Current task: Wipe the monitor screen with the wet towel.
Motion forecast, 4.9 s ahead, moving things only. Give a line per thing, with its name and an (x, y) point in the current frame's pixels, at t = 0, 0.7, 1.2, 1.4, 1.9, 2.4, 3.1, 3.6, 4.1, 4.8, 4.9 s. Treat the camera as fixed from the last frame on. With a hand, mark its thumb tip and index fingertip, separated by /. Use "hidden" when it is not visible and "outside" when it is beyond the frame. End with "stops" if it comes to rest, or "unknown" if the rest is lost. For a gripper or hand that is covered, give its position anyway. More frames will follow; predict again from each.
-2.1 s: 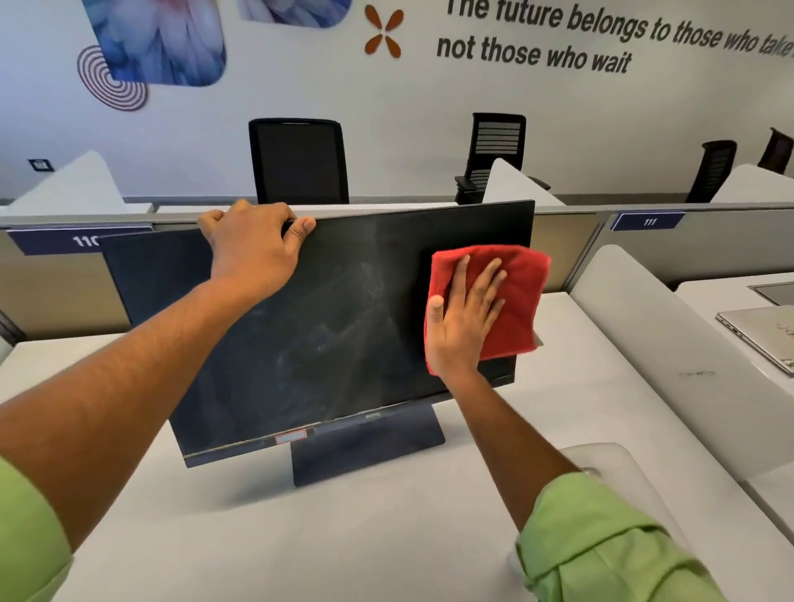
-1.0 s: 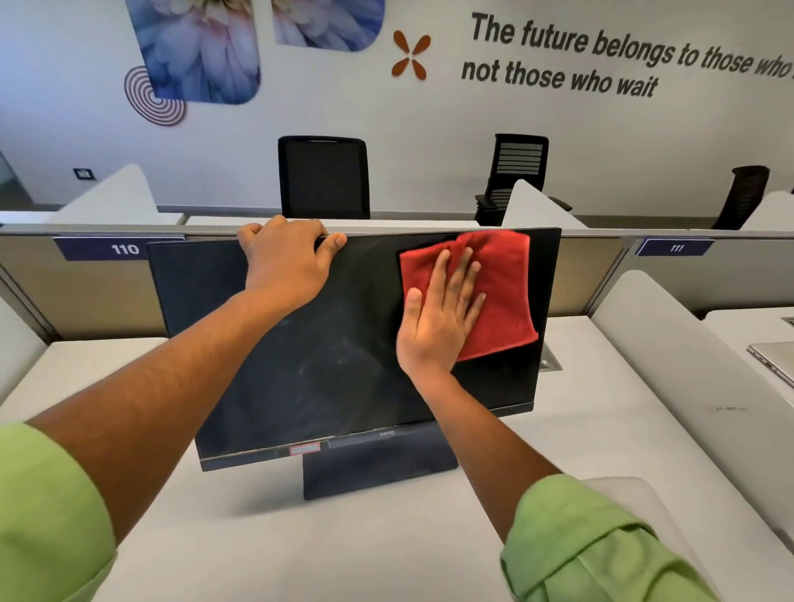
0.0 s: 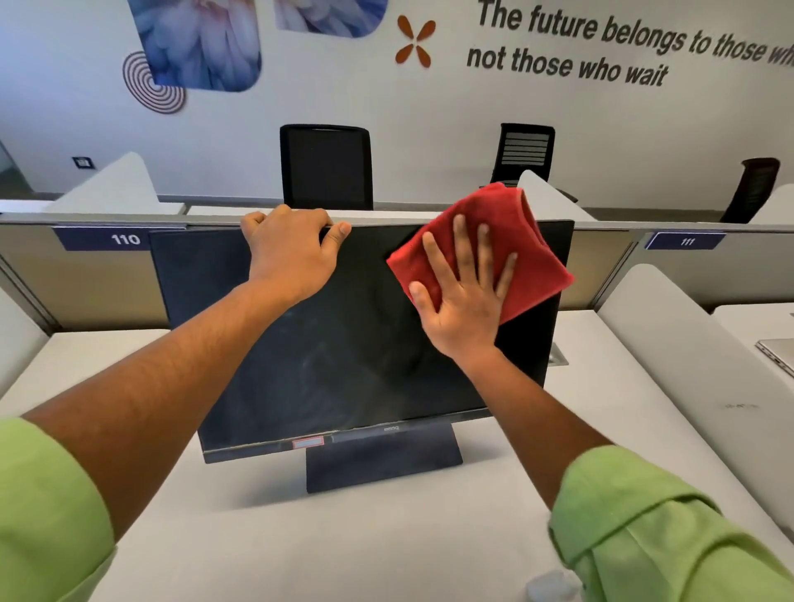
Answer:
red towel: (481, 254) (419, 341) (501, 260) (480, 317) (487, 305) (503, 312) (410, 411) (468, 408) (505, 407) (421, 439) (400, 444)
right hand: (418, 280)/(434, 234) (385, 391)/(371, 355) (437, 287)/(456, 242) (419, 351)/(432, 307) (431, 353)/(434, 306) (446, 332)/(470, 293) (375, 430)/(392, 394) (442, 390)/(480, 389) (494, 373)/(530, 392) (406, 436)/(441, 414) (387, 439)/(422, 415)

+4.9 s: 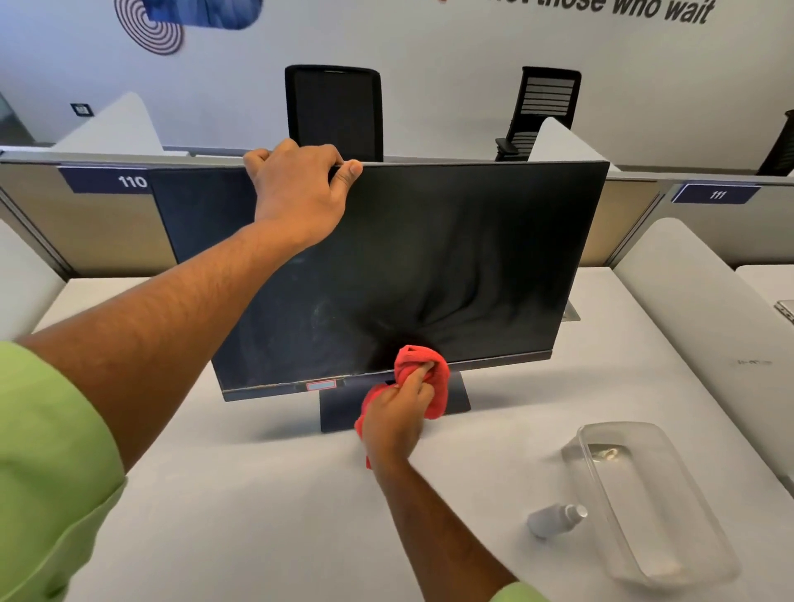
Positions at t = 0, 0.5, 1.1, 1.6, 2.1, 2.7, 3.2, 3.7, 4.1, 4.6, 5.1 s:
red towel: (411, 389) (301, 417) (441, 381) (313, 414) (407, 391) (317, 435) (385, 369) (386, 366) (372, 378) (386, 363) (477, 269)
left hand: (355, 154)/(338, 168) (352, 156)/(334, 171) (357, 155)/(338, 175) (355, 157)/(336, 174) (356, 156)/(338, 173) (355, 156)/(338, 175) (363, 251)/(356, 207) (334, 357)/(344, 344) (356, 324)/(361, 278) (350, 305)/(348, 274) (290, 122)/(279, 112)
right hand: (398, 384)/(433, 362) (303, 398)/(327, 365) (434, 369)/(465, 356) (314, 398)/(350, 366) (390, 384)/(431, 364) (330, 405)/(320, 384) (418, 345)/(388, 336) (439, 320)/(405, 319) (386, 352)/(379, 329) (409, 342)/(378, 336) (454, 264)/(444, 274)

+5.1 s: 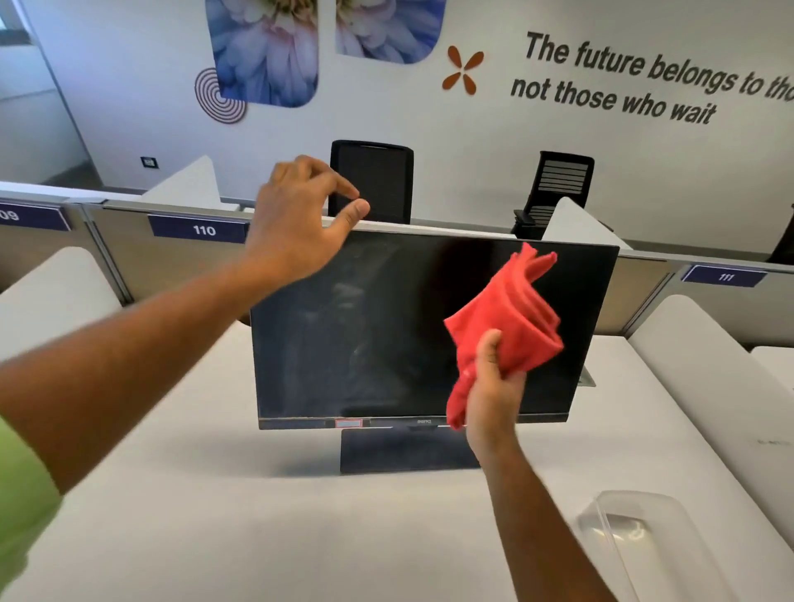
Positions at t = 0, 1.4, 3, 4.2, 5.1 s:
red towel: (505, 326) (465, 319) (531, 377) (461, 344) (490, 337)
left hand: (363, 202)/(353, 193) (333, 213)/(327, 223) (330, 219)/(313, 232) stops
right hand: (487, 321)/(475, 329) (439, 328)/(473, 291) (536, 347)/(560, 363) (429, 324)/(476, 296) (457, 328)/(490, 295)

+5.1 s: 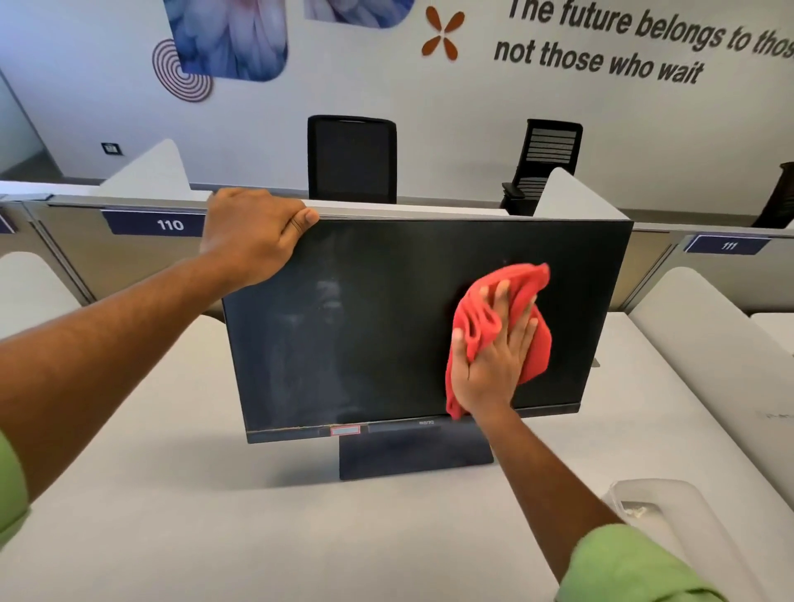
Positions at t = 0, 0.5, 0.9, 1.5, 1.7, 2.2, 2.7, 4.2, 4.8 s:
red towel: (498, 331) (365, 281) (403, 348) (378, 253) (389, 256) (350, 260) (333, 247) (287, 315) (281, 287)
left hand: (316, 208)/(290, 230) (307, 209)/(285, 228) (314, 209)/(296, 221) (311, 205)/(293, 228) (285, 203)/(291, 201) (215, 198)/(265, 213) (219, 194)/(265, 218) (207, 292)/(212, 208) (227, 295)/(209, 205)
right hand: (460, 323)/(496, 284) (320, 302)/(325, 254) (371, 377)/(359, 336) (330, 266)/(344, 216) (342, 265)/(360, 218) (293, 264)/(323, 213) (284, 249)/(315, 199) (251, 348)/(230, 297) (238, 314)/(222, 259)

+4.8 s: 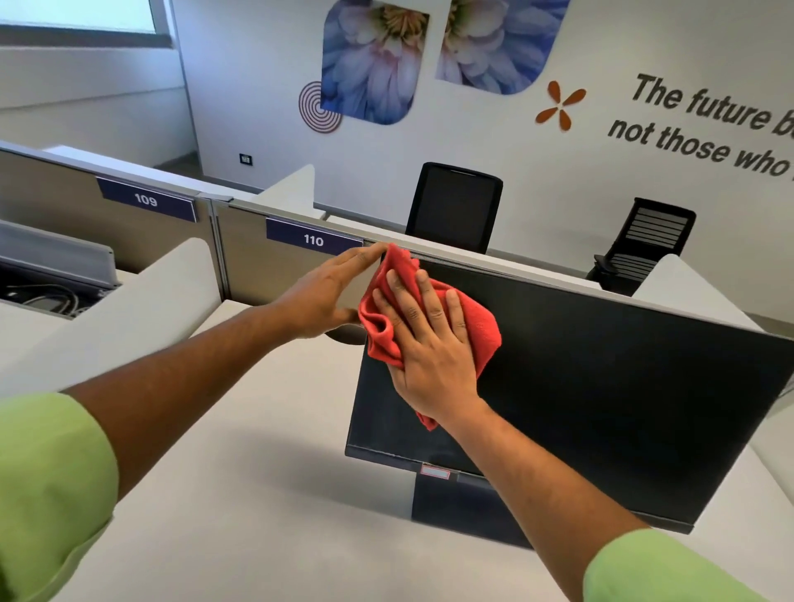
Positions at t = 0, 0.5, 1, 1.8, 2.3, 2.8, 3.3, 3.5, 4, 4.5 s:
red towel: (428, 323) (427, 311) (424, 371) (421, 389) (440, 351) (397, 416) (403, 452) (431, 466) (494, 492) (500, 504)
right hand: (384, 338)/(387, 287) (382, 322)/(387, 270) (389, 394)/(376, 347) (384, 414)/(376, 364) (400, 364)/(405, 314) (369, 436)/(357, 389) (390, 471)/(364, 427) (409, 492)/(391, 440) (471, 519)/(451, 466) (471, 533)/(461, 474)

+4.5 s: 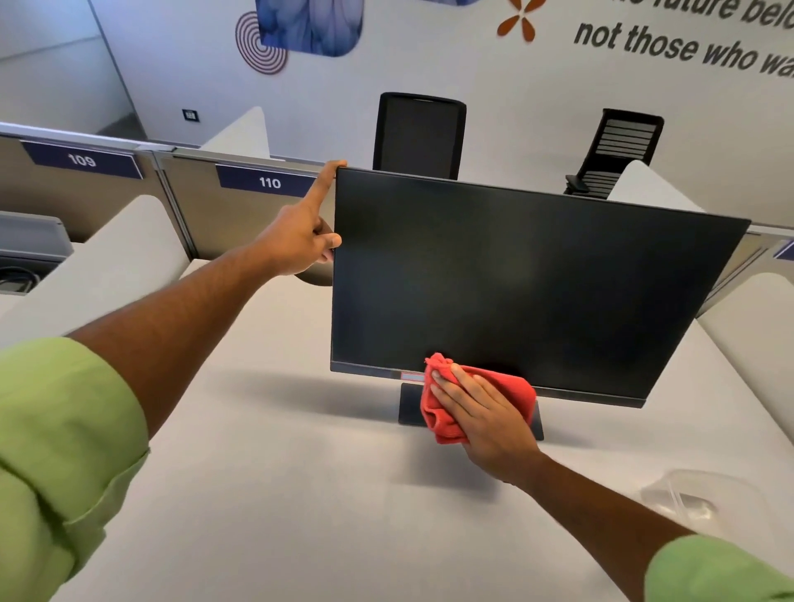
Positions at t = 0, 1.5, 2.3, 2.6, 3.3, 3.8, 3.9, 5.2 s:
red towel: (475, 398) (466, 400) (362, 400) (409, 406) (447, 378) (439, 400) (433, 401) (422, 265)
left hand: (341, 237)/(336, 156) (341, 240)/(334, 157) (342, 241)/(331, 164) (336, 298)/(336, 304) (377, 361)/(386, 359) (439, 315)/(447, 316) (445, 306)/(451, 307) (353, 157)/(377, 171)
right hand: (453, 427)/(438, 379) (442, 421)/(430, 376) (369, 371)/(361, 353) (447, 362)/(420, 367) (525, 356)/(481, 346) (449, 347)/(446, 317) (451, 328)/(433, 315) (444, 233)/(441, 206)

